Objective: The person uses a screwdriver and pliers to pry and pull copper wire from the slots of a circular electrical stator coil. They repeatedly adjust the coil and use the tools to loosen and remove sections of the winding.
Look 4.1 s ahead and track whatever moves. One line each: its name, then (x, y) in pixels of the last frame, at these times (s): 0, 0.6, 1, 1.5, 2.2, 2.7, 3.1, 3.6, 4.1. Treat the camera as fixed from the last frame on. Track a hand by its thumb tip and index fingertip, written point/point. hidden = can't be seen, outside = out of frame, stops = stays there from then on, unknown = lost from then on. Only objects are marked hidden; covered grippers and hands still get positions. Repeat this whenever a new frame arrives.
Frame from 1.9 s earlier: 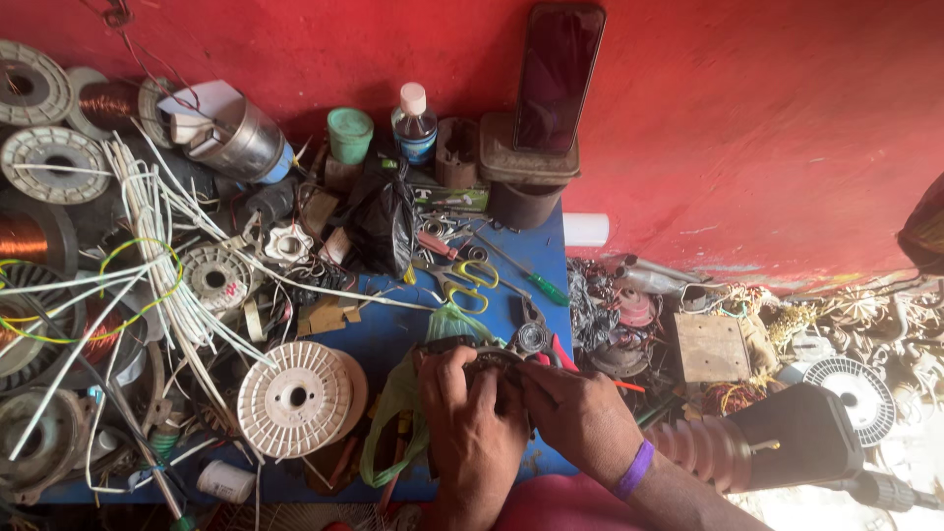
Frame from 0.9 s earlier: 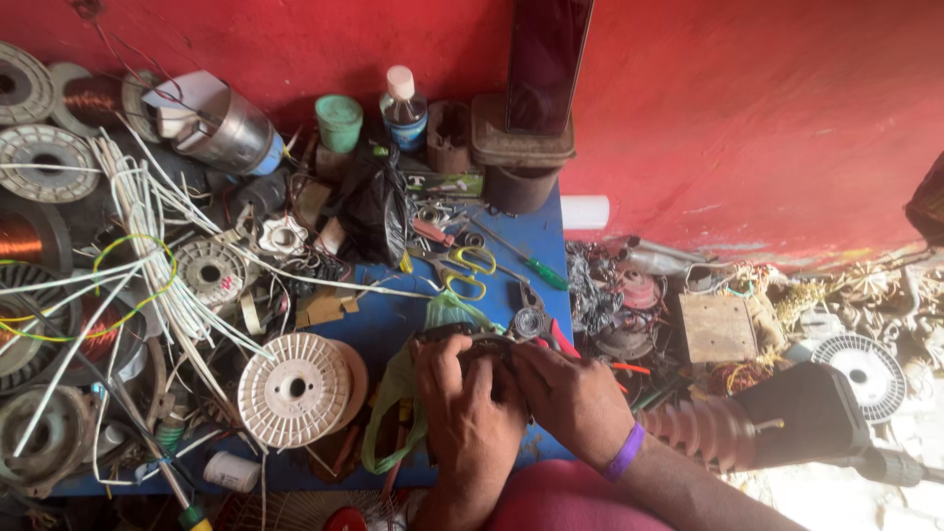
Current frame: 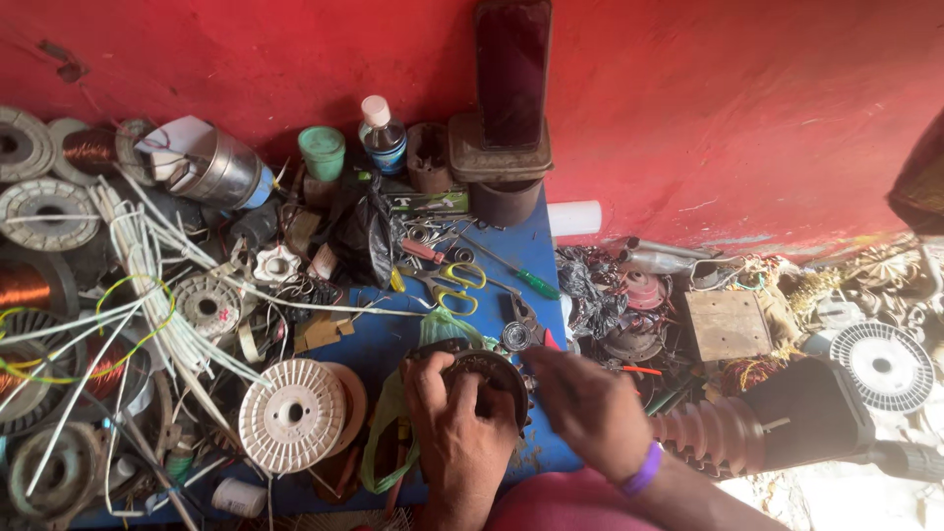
circular stator with copper windings: (481, 389) (495, 398) (506, 397) (502, 397) stops
small flat metal blade: hidden (596, 374) (597, 368) (581, 352) (557, 371) (555, 367) (553, 364) hidden hidden
left hand: (487, 384)/(479, 385) (509, 402)/(490, 372) (504, 390)/(494, 378) (507, 389)/(499, 377) (468, 374)/(461, 339) (485, 384)/(451, 341) (499, 383)/(456, 340) (495, 376)/(465, 335) (492, 374)/(465, 336)
right hand: (544, 380)/(535, 358) (614, 383)/(600, 365) (618, 380)/(603, 380) (604, 347)/(592, 370) (579, 383)/(571, 391) (524, 376)/(519, 360) (578, 361)/(559, 358) (530, 387)/(517, 362) (530, 376)/(519, 354)

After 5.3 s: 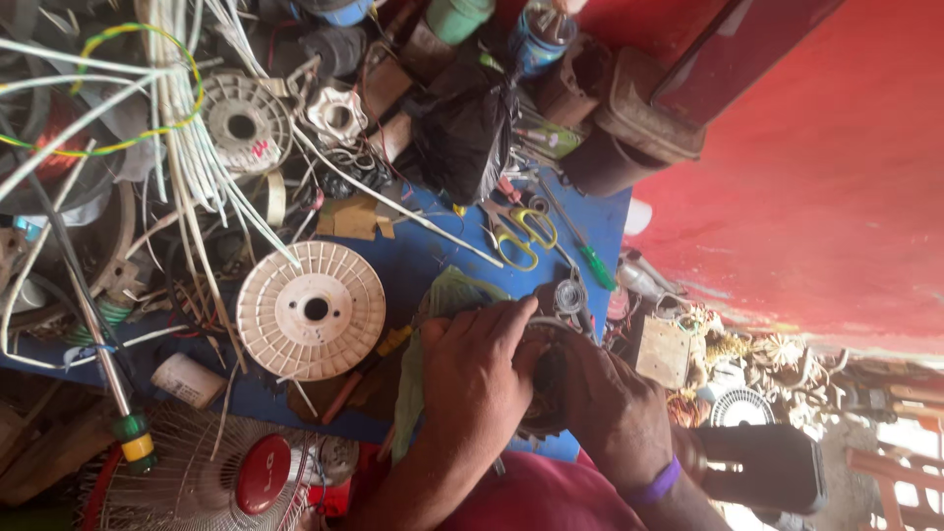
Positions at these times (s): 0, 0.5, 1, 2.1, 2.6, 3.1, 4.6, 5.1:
circular stator with copper windings: (543, 376) (542, 377) (542, 372) (538, 378) (540, 384) (520, 376) (521, 359) (516, 357)
green-handled screwdriver: (583, 248) (583, 248) (583, 248) (583, 248) (583, 248) (583, 248) (589, 412) (571, 408)
left hand: (534, 345)/(529, 301) (538, 343)/(530, 300) (538, 344)/(529, 297) (536, 348)/(534, 301) (543, 346)/(542, 306) (535, 362)/(556, 316) (571, 388)/(517, 294) (565, 391)/(512, 295)
right hand: (566, 368)/(569, 335) (569, 363)/(566, 339) (565, 370)/(568, 328) (571, 363)/(569, 336) (581, 388)/(576, 364) (554, 287)/(538, 275) (615, 454)/(596, 402) (595, 459)/(576, 413)

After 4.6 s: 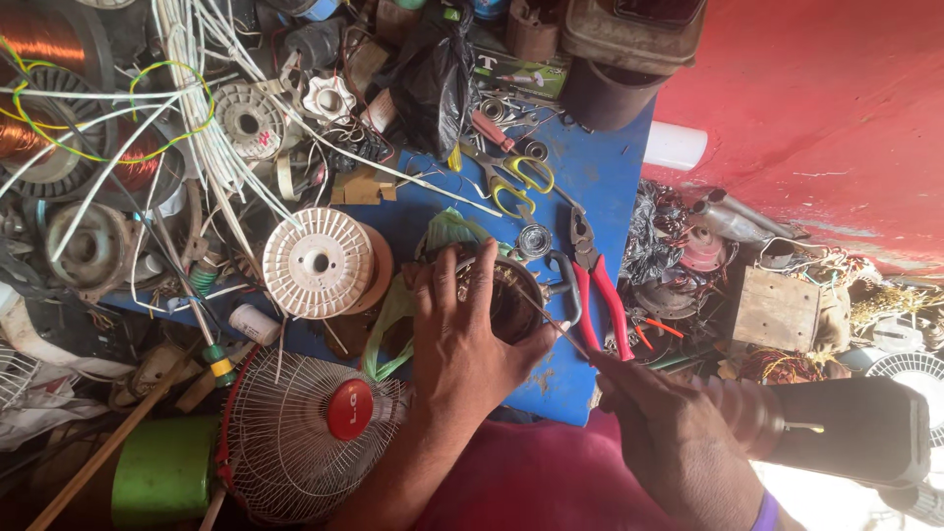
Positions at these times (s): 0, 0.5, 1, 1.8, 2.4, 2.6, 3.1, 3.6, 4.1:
circular stator with copper windings: (499, 302) (494, 300) (491, 303) (490, 311) (485, 315) (481, 312) stops
green-handled screwdriver: (587, 355) (574, 352) (565, 351) (574, 359) (589, 403) (584, 404) (585, 401) (600, 406) (597, 402)
red-handled pliers: (592, 280) (592, 280) (592, 280) (592, 280) (592, 280) (585, 280) (655, 484) (646, 497) (625, 472)
left hand: (557, 330)/(486, 240) (551, 333)/(483, 242) (540, 350)/(474, 241) (543, 343)/(507, 272) (568, 389)/(591, 362) (568, 385)/(582, 363) (555, 381)/(573, 367) (557, 378)/(586, 360) (561, 414)/(588, 355)
right hand: (611, 397)/(589, 345) (601, 404)/(578, 358) (579, 388)/(566, 349) (595, 406)/(585, 366) (643, 376)/(644, 345) (579, 350)/(608, 281) (629, 451)/(684, 404) (612, 457)/(630, 442) (602, 450)/(622, 416)

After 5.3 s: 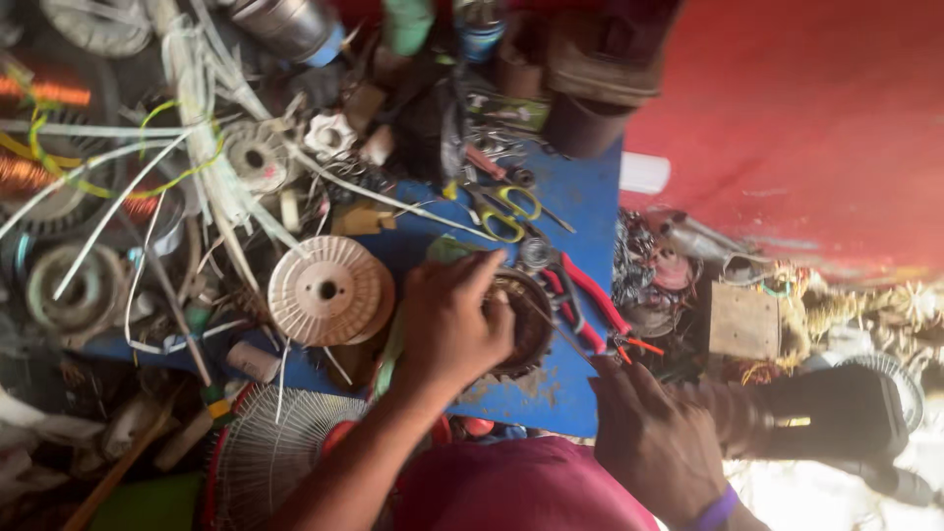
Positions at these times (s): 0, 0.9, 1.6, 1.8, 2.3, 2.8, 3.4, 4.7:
green-handled screwdriver: (593, 361) (586, 363) (582, 355) (581, 349) (579, 348) (616, 372) (622, 397) (603, 364)
left hand: (499, 293)/(504, 245) (525, 302)/(506, 246) (482, 302)/(498, 246) (481, 304)/(493, 244) (484, 304)/(496, 242) (485, 302)/(493, 240) (507, 292)/(494, 290) (527, 297)/(492, 302)
right hand: (602, 392)/(600, 355) (593, 386)/(590, 366) (587, 380)/(584, 361) (585, 377)/(588, 348) (588, 375)/(582, 356) (621, 385)/(605, 385) (621, 418)/(624, 385) (607, 393)/(610, 367)

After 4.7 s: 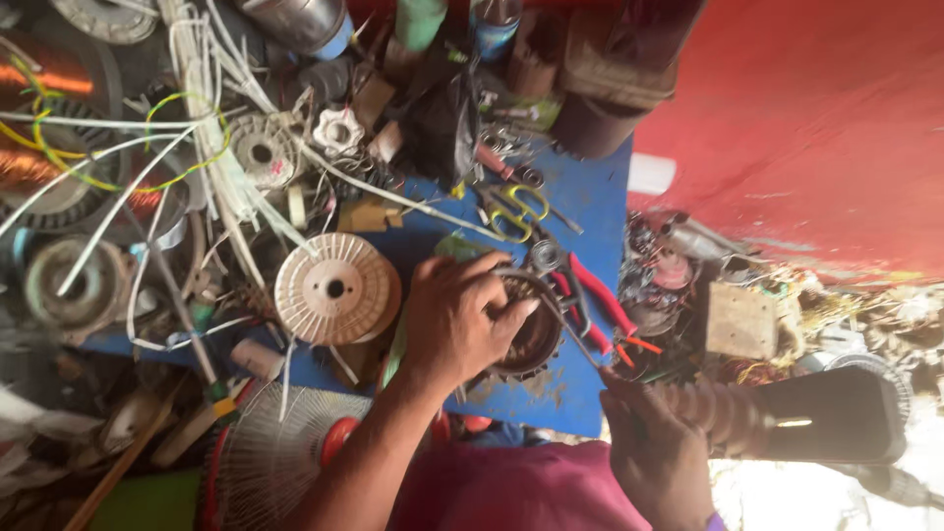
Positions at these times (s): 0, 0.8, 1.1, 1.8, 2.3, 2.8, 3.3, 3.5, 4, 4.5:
circular stator with copper windings: (513, 324) (512, 326) (505, 323) (503, 322) (498, 322) (497, 326) (511, 355) (520, 363) (535, 361) (526, 362)
green-handled screwdriver: (603, 373) (615, 426) (598, 394) (635, 339) (596, 306) (562, 278) (532, 252) stops
red-handled pliers: (578, 286) (578, 286) (578, 286) (578, 286) (572, 274) (566, 222) stops
small flat metal blade: (563, 218) (563, 218) (563, 218) (563, 218) (563, 218) hidden hidden hidden (613, 265) (567, 325)
left hand: (529, 307)/(494, 312) (519, 303)/(517, 283) (511, 305)/(506, 283) (505, 301)/(500, 278) (493, 301)/(479, 284) (495, 307)/(495, 252) (499, 332)/(497, 281) (508, 342)/(503, 283) (518, 343)/(526, 284) (517, 339)/(523, 292)
right hand: (607, 402)/(610, 376) (616, 450)/(618, 403) (598, 420)/(597, 388) (640, 372)/(647, 340) (586, 323)/(624, 276) (574, 262)/(599, 223) (573, 303)/(553, 270) (549, 282)/(540, 254) (602, 270)/(600, 256) (595, 325)/(585, 325)

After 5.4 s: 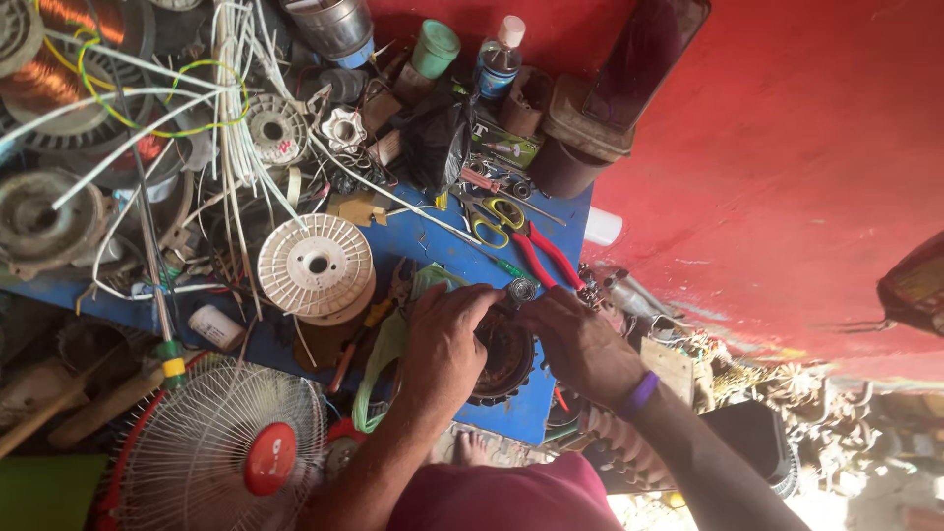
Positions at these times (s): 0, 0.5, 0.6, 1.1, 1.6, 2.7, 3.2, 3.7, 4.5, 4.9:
circular stator with copper windings: (490, 355) (484, 340) (481, 339) (482, 339) (487, 340) (480, 340) (479, 341) (478, 340) (486, 341) (477, 344)
left hand: (468, 324)/(494, 290) (474, 304)/(524, 282) (477, 303)/(527, 285) (483, 308)/(521, 289) (486, 311)/(523, 290) (487, 315)/(519, 300) (485, 311)/(517, 297) (494, 318)/(513, 301) stops
right hand: (538, 330)/(520, 317) (526, 335)/(519, 321) (524, 336)/(517, 322) (520, 342)/(511, 325) (521, 345)/(517, 335) (512, 344)/(514, 334) (517, 344)/(510, 326) (515, 349)/(507, 338) (527, 342)/(519, 323) (533, 347)/(520, 323)

